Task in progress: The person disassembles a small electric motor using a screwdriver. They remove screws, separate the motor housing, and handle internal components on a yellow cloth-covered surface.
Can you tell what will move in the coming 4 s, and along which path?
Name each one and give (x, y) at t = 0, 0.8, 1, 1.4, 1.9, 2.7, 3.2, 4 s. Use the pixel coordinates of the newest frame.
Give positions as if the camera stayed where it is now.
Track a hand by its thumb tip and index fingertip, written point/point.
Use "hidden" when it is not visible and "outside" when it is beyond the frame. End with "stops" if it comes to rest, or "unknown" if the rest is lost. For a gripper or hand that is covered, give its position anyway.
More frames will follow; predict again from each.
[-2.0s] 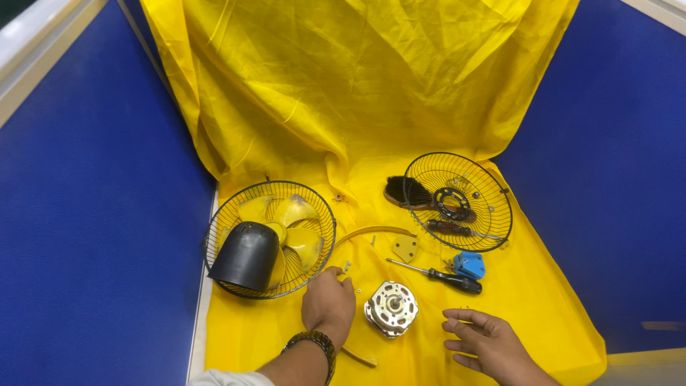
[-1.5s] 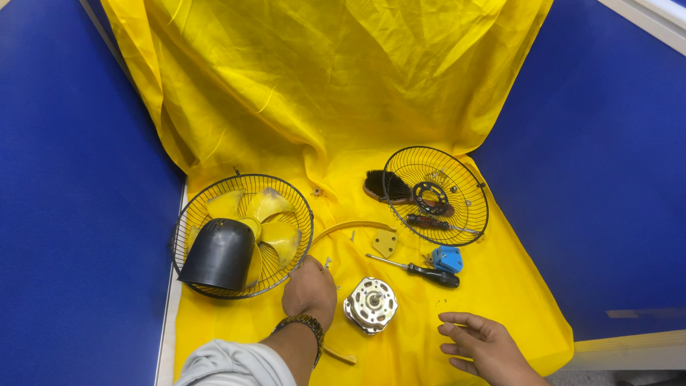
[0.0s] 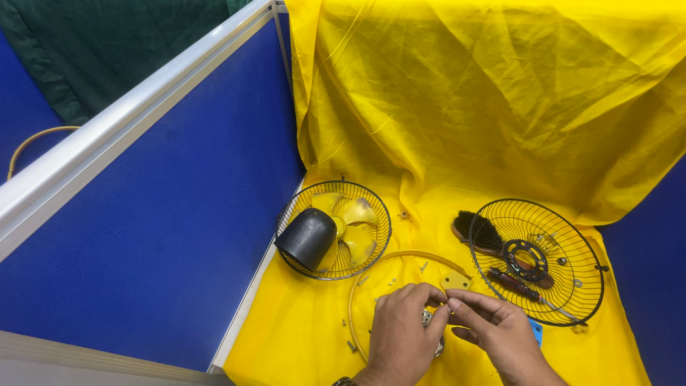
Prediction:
metal electric fan motor: (431, 327) (431, 327) (431, 327) (423, 336) (422, 335) (424, 338) (427, 345) (432, 327)
left hand: (448, 309)/(438, 303) (407, 297)/(387, 303) (410, 303)/(393, 310) (413, 308)/(397, 314) (413, 309)/(406, 326) (425, 327)/(402, 324) (429, 331)/(410, 335) (446, 336)/(407, 317)
right hand: (456, 305)/(449, 296) (454, 333)/(450, 320) (452, 335)/(448, 321) (446, 335)/(442, 325) (444, 336)/(437, 325) (444, 345)/(433, 327) (445, 350)/(436, 327) (489, 329)/(486, 318)

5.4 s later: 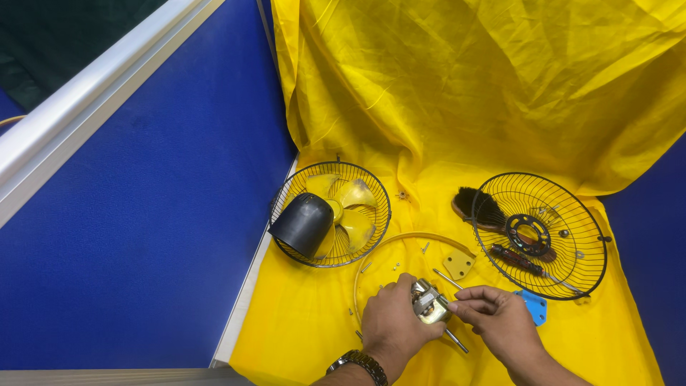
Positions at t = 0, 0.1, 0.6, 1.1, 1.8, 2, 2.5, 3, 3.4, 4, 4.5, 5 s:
metal electric fan motor: (428, 303) (427, 303) (427, 302) (425, 299) (425, 298) (424, 299) (426, 299) (422, 295) (420, 298) (436, 308) (436, 309) (437, 319)
left hand: (441, 330)/(414, 288) (440, 331)/(413, 288) (440, 329)/(415, 287) (436, 326)/(413, 288) (436, 325)/(413, 286) (436, 327)/(412, 289) (437, 329)/(412, 290) (441, 314)/(403, 283) (439, 311)/(397, 292) (443, 351)/(421, 294) (378, 293)/(373, 288) (369, 290)/(368, 289)
right hand: (455, 308)/(457, 302) (454, 308)/(456, 302) (447, 305)/(449, 300) (447, 298)/(444, 290) (445, 298)/(447, 293) (441, 298)/(445, 290) (441, 295)/(449, 288) (443, 303)/(450, 291) (430, 306)/(428, 295) (422, 320)/(457, 296) (420, 315)/(456, 302) (416, 325)/(452, 313)

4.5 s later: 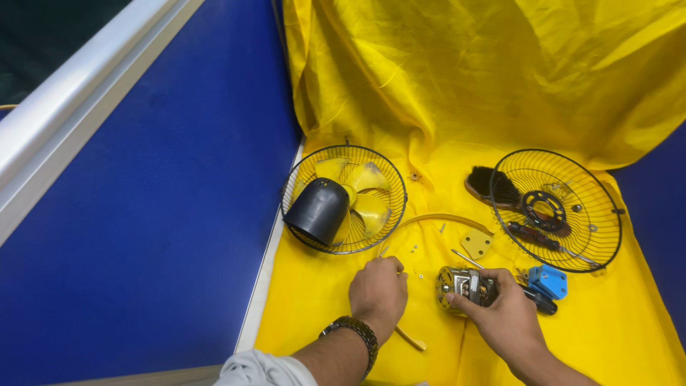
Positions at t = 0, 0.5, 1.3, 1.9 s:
left hand: (405, 276)/(398, 271) (392, 273)/(390, 273) (410, 267)/(405, 272) (453, 273)/(448, 275)

